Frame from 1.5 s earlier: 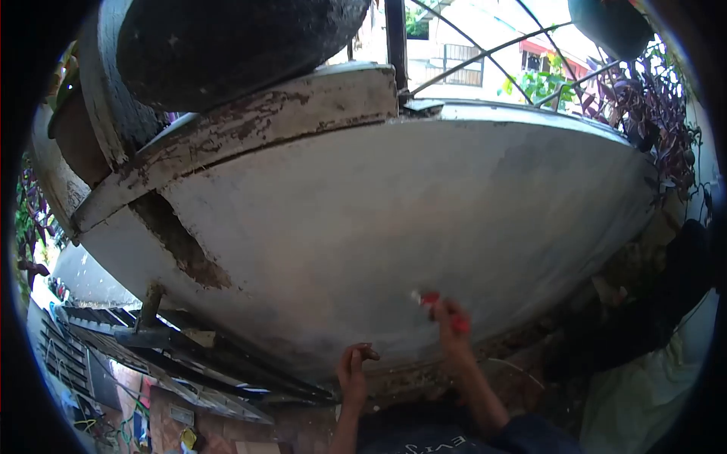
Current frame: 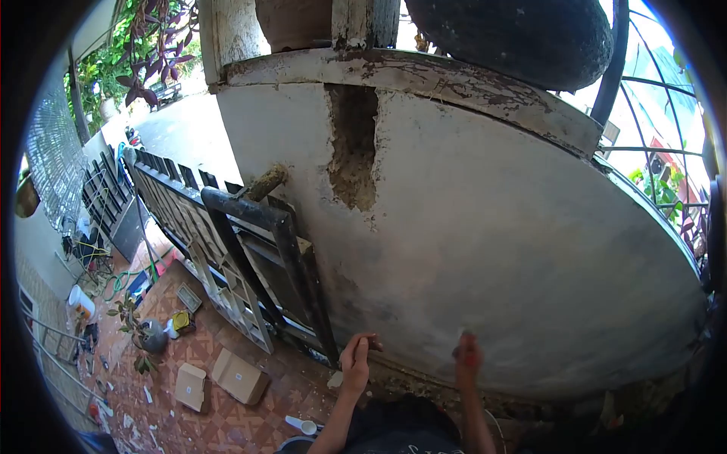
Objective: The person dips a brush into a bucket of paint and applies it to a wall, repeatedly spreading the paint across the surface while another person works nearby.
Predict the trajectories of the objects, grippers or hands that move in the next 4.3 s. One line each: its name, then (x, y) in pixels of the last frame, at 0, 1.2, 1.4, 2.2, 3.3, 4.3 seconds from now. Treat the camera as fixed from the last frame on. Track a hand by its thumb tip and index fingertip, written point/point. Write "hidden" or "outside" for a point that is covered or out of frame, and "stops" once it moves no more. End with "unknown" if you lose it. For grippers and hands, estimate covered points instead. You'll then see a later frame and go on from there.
red-handled paintbrush: (468, 344) (547, 293) (482, 331) (478, 327) (484, 351) (426, 397)
left hand: (365, 338)/(377, 337) (408, 327)/(418, 327) (407, 332)/(417, 332) (413, 327)/(421, 329) (495, 350)/(500, 347) outside
right hand: (468, 337)/(462, 345) (528, 317)/(525, 328) (465, 341)/(467, 351) (461, 340)/(465, 350) (473, 364)/(475, 369) (433, 395)/(432, 405)

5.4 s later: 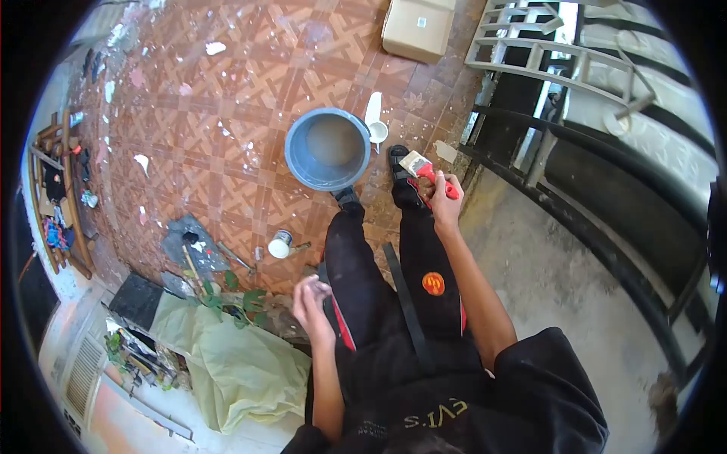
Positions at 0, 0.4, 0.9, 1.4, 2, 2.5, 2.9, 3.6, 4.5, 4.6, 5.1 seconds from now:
red-handled paintbrush: (426, 170) (398, 139) (381, 131) (380, 131) (380, 131) (378, 131) (380, 134) stops
left hand: (303, 286)/(314, 277) (336, 265)/(345, 261) (334, 254)/(342, 253) (328, 239)/(337, 241) (329, 242)/(337, 243) (330, 241)/(337, 243) (329, 243)/(337, 242) (338, 249)/(345, 249) (343, 257)/(349, 256) stops
right hand: (438, 172)/(435, 180) (403, 140)/(404, 144) (383, 134)/(387, 137) (381, 133)/(385, 136) (381, 134)/(385, 137) (379, 133)/(383, 136) (381, 137)/(385, 140) (381, 135)/(385, 138) (384, 137)/(388, 141) stops

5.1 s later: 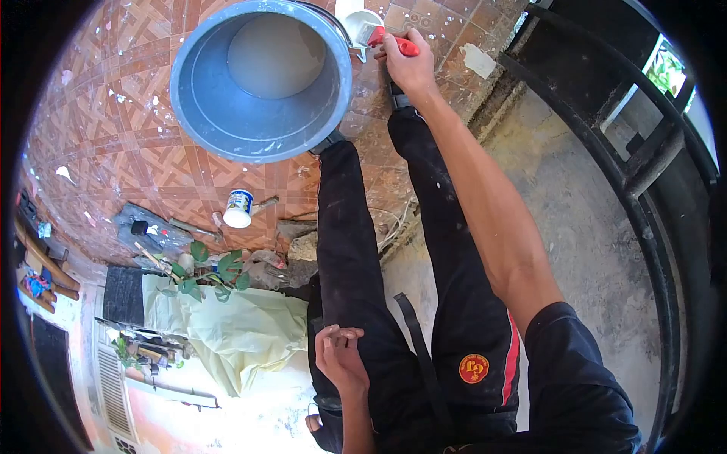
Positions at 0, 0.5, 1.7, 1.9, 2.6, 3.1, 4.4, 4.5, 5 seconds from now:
red-handled paintbrush: (378, 36) (375, 35) (405, 41) (408, 44) (448, 64) (614, 452) outside outside outside
left hand: (327, 340)/(336, 326) (326, 339)/(337, 327) (329, 334)/(340, 322) (333, 334)/(345, 321) (339, 357)/(348, 341) outside (501, 447)/(502, 437) (501, 442)/(501, 433) (508, 439)/(504, 431)
right hand: (386, 36)/(392, 41) (382, 34)/(388, 43) (435, 44)/(422, 45) (442, 45)/(428, 45) (491, 72)/(467, 65) (629, 437)/(630, 443) outside outside outside

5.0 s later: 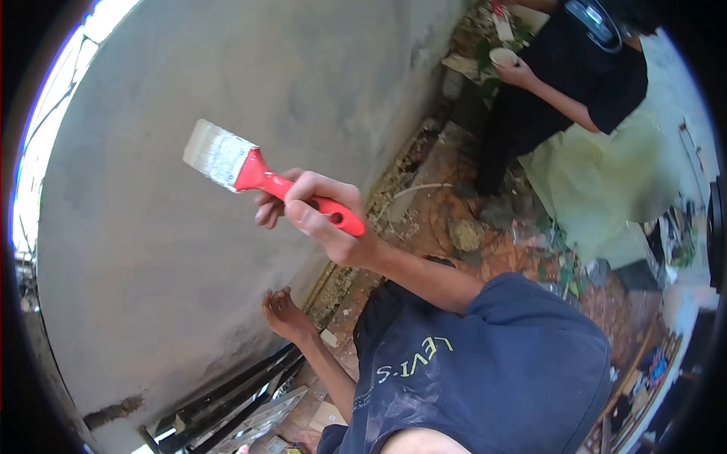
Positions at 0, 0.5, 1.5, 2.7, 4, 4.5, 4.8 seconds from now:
red-handled paintbrush: (256, 174) (232, 162) (213, 55) (156, 187) (101, 229) (215, 256) (180, 240)
left hand: (262, 306)/(269, 291) (261, 307)/(270, 292) (265, 265)/(270, 248) (272, 310)/(276, 297) (259, 333)/(263, 320) stops
right hand: (291, 202)/(285, 210) (282, 176)/(267, 198) (273, 59)/(247, 72) (184, 230)/(172, 220) (126, 247)/(113, 244) (234, 267)/(223, 265) (203, 260)/(188, 252)

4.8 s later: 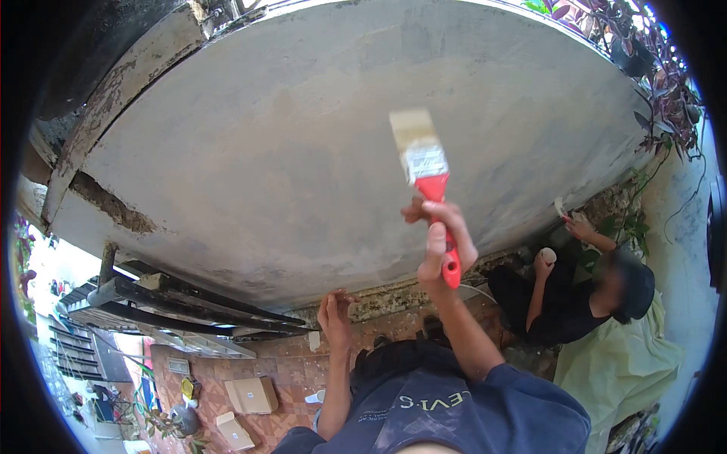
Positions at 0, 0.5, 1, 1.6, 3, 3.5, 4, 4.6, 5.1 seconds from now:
red-handled paintbrush: (431, 187) (428, 117) (413, 165) (406, 232) (407, 205) (399, 268) (428, 202) (413, 247) (407, 232)
left hand: (330, 297)/(342, 291) (329, 297)/(341, 292) (331, 290)/(343, 286) (330, 289)/(344, 284) (321, 316)/(334, 311) (314, 322)/(326, 316) (324, 315)/(336, 310) (320, 313)/(331, 307) (323, 314)/(325, 298)
right hand: (434, 219)/(426, 201) (437, 155)/(429, 135) (421, 202)/(413, 185) (414, 249)/(406, 244) (414, 231)/(404, 221) (400, 268)/(395, 267) (432, 230)/(423, 219) (412, 250)/(406, 250) (411, 247)/(406, 243)

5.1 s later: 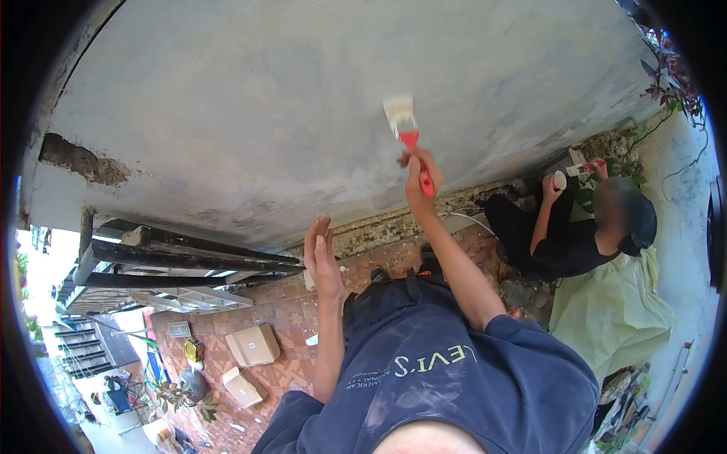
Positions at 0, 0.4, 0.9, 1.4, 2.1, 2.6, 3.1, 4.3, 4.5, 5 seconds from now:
red-handled paintbrush: (409, 140) (402, 141) (382, 140) (365, 90) (380, 176) (378, 117) (383, 129) (369, 138) (370, 178) (369, 162)
left hand: (319, 237)/(320, 219) (313, 242)/(308, 223) (317, 249)/(312, 229) (311, 249)/(306, 231) (307, 238)/(305, 221) (305, 231)/(303, 214) (305, 236)/(303, 219) (302, 245)/(299, 228) (295, 250)/(292, 233) (297, 256)/(296, 239)
right hand: (414, 157)/(408, 153) (407, 149)/(401, 148) (387, 156)/(381, 153) (380, 113)/(368, 113) (381, 177)/(377, 179) (383, 143)/(378, 142) (384, 139)/(378, 143) (370, 158)/(367, 161) (369, 185)/(367, 191) (370, 158)/(366, 164)

